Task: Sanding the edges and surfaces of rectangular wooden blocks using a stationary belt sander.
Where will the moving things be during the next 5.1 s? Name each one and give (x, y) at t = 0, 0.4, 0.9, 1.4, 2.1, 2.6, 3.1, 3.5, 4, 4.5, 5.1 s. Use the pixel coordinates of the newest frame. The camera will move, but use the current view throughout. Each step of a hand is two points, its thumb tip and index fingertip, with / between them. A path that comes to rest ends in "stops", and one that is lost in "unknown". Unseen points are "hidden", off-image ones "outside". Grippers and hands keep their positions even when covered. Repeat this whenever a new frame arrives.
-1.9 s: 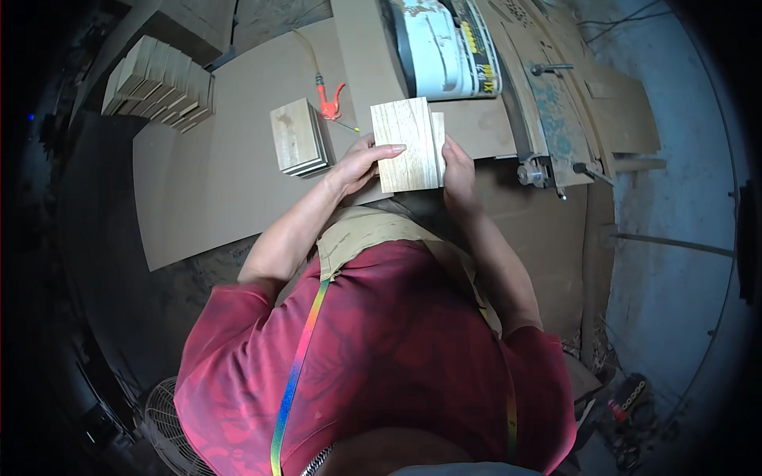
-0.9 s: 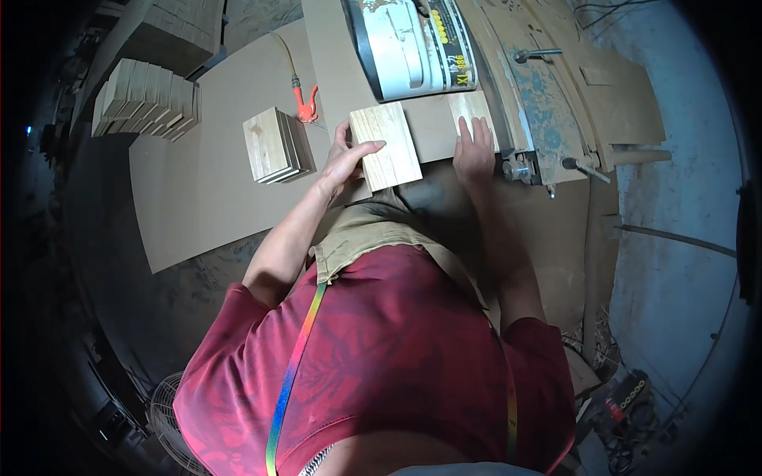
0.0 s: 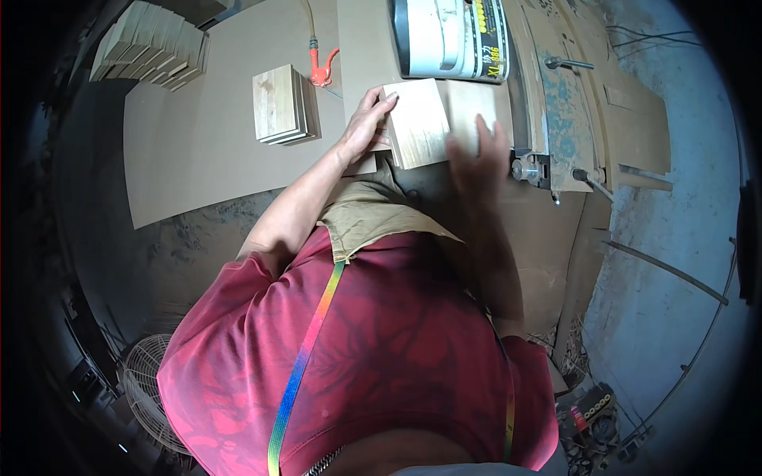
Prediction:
wooden block: (473, 119) (489, 104) hidden hidden hidden hidden hidden hidden hidden hidden hidden
wooden block: hidden hidden (456, 126) (489, 105) hidden hidden hidden hidden hidden hidden hidden
wooden block: hidden hidden hidden hidden hidden (432, 115) (487, 109) hidden hidden hidden hidden
wooden block: hidden hidden hidden hidden hidden hidden hidden (426, 108) (489, 104) hidden hidden
right hand: (444, 143)/(474, 118) (471, 109)/(485, 97) (435, 155)/(465, 128) (471, 102)/(490, 89) (474, 142)/(493, 126) (409, 148)/(433, 119) (472, 126)/(486, 114) (422, 132)/(441, 109) (474, 104)/(491, 94) (466, 152)/(485, 135) (411, 140)/(431, 113)

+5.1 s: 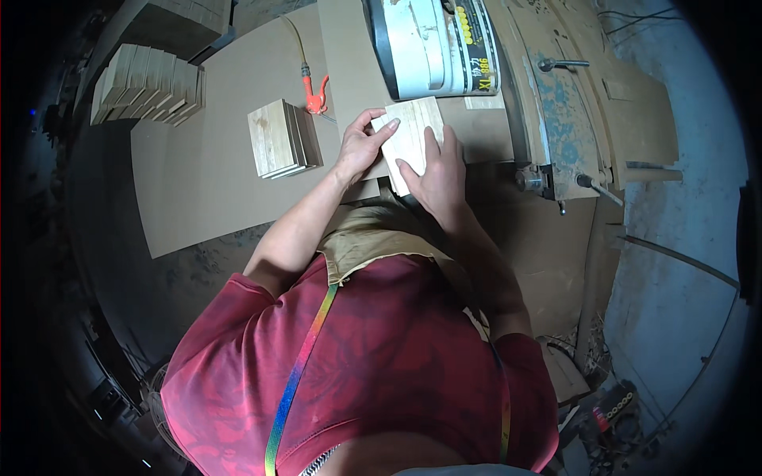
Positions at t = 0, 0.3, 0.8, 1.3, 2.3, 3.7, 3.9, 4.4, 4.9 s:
wooden block: (418, 137) (486, 140) hidden hidden hidden hidden hidden hidden hidden
wooden block: hidden hidden (422, 136) (487, 120) hidden hidden hidden hidden hidden
wooden block: hidden hidden hidden hidden hidden hidden (423, 139) (487, 117) hidden
right hand: (408, 165)/(425, 136) (472, 164)/(487, 147) (428, 157)/(442, 132) (475, 135)/(484, 125) (417, 154)/(436, 124) (455, 112)/(476, 94) (411, 161)/(430, 134) (466, 122)/(484, 105) (458, 164)/(478, 141)

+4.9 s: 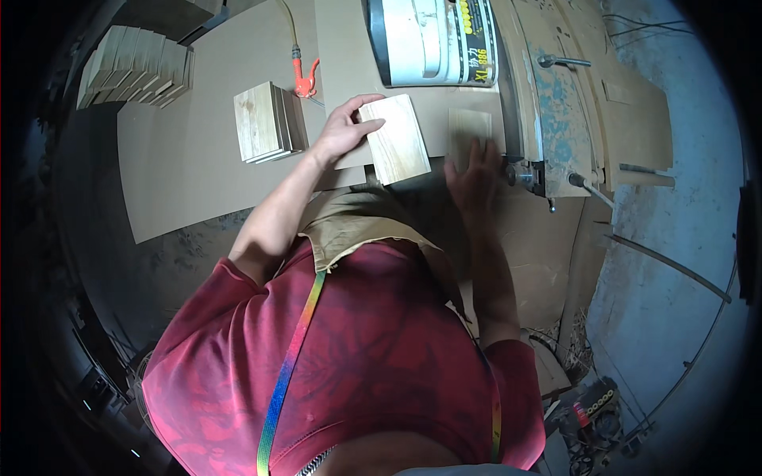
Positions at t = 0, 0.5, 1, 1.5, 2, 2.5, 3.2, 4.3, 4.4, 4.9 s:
wooden block: hidden (411, 125) (481, 112) hidden hidden hidden hidden hidden hidden hidden
wooden block: hidden hidden hidden (415, 124) (479, 107) hidden hidden hidden hidden hidden
right hand: (449, 154)/(470, 133) (404, 147)/(426, 117) (463, 135)/(480, 119) (400, 151)/(423, 127) (442, 112)/(460, 96) (462, 138)/(478, 120) (460, 155)/(481, 137) (463, 114)/(476, 99) (447, 112)/(462, 95) (451, 154)/(466, 138)

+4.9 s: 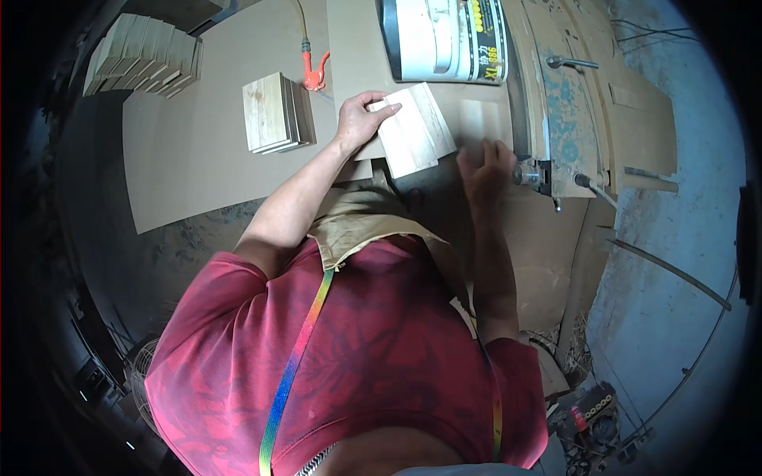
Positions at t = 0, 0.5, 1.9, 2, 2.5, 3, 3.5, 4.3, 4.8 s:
wooden block: hidden hidden (418, 123) (423, 124) (488, 106) hidden hidden hidden hidden
wooden block: hidden hidden hidden hidden hidden (426, 123) (487, 104) hidden hidden
left hand: (395, 111)/(388, 99) (396, 113)/(390, 102) (396, 107)/(389, 103) (394, 109)/(388, 104) (395, 112)/(389, 106) (399, 107)/(390, 101) (401, 108)/(397, 107) (399, 109)/(396, 108) (383, 101)/(378, 106)
right hand: (458, 151)/(474, 136) (425, 154)/(442, 132) (414, 133)/(429, 111) (412, 151)/(430, 129) (470, 108)/(482, 96) (414, 140)/(434, 124) (460, 98)/(473, 86) (431, 130)/(443, 109) (463, 147)/(473, 130)

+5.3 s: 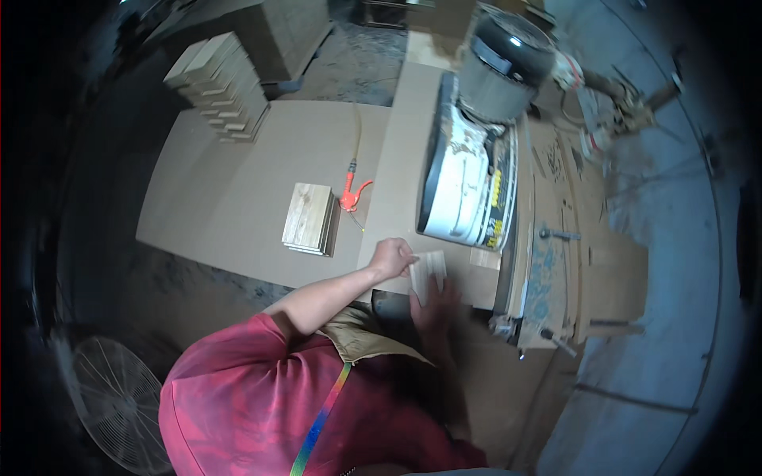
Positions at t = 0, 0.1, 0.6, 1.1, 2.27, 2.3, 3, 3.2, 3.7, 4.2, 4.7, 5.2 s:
stack of wooden blocks: (308, 218) (308, 218) (308, 218) (316, 224) (356, 246) (365, 249) (418, 272) (423, 272) (413, 270) (413, 266) (421, 273) (422, 271)
wooden block: (427, 275) (439, 280) (488, 263) hidden hidden hidden hidden hidden hidden hidden hidden hidden
wooden block: hidden hidden hidden hidden hidden hidden (447, 271) (481, 284) hidden hidden hidden hidden
wooden block: hidden hidden hidden hidden hidden hidden hidden hidden (421, 272) (426, 263) (478, 284) (482, 265)
left hand: (413, 260)/(409, 261) (422, 265)/(419, 265) (365, 274)/(365, 275) (296, 205)/(303, 216) (342, 231)/(344, 208) (353, 236)/(355, 210) (410, 253)/(406, 231) (411, 255)/(415, 235) (415, 243)/(416, 239) (416, 239)/(414, 240) (410, 245)/(413, 240) (413, 245)/(416, 235)
right hand: (415, 295)/(431, 280) (426, 300)/(441, 286) (478, 268)/(489, 260) (327, 231)/(333, 229) (364, 254)/(376, 236) (374, 258)/(384, 240) (429, 309)/(450, 294) (467, 306)/(484, 298) (449, 278)/(458, 267) (403, 276)/(445, 261) (458, 302)/(483, 285) (470, 261)/(487, 252)

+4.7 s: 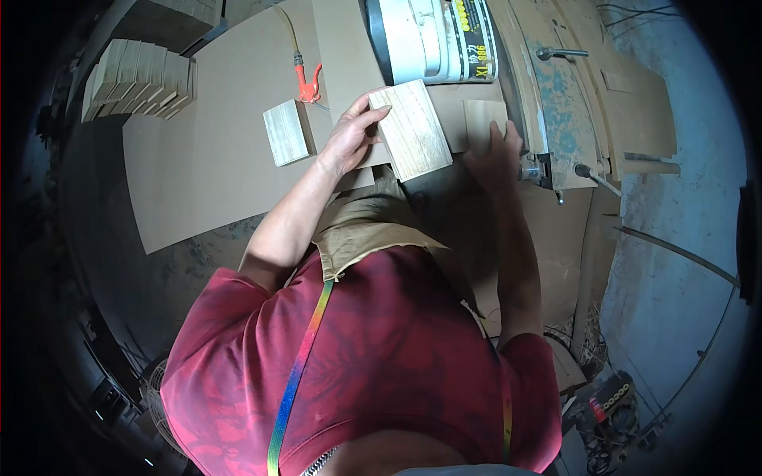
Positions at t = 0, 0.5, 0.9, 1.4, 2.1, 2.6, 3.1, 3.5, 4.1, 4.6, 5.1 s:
wooden block: (486, 126) (482, 103) hidden hidden hidden hidden hidden hidden hidden hidden hidden
wooden block: hidden hidden (426, 125) (483, 104) hidden hidden hidden hidden hidden hidden hidden
wooden block: hidden hidden hidden hidden hidden (421, 117) (485, 108) (483, 97) hidden hidden hidden
wooden block: hidden hidden hidden hidden hidden hidden hidden hidden hidden (448, 124) (482, 101)
right hand: (470, 152)/(492, 127) (466, 102)/(483, 87) (410, 155)/(430, 123) (467, 105)/(481, 90) (468, 145)/(487, 130) (415, 150)/(438, 120) (467, 131)/(481, 117) (462, 99)/(475, 85) (468, 130)/(489, 115) (432, 161)/(458, 133) (447, 114)/(470, 95)

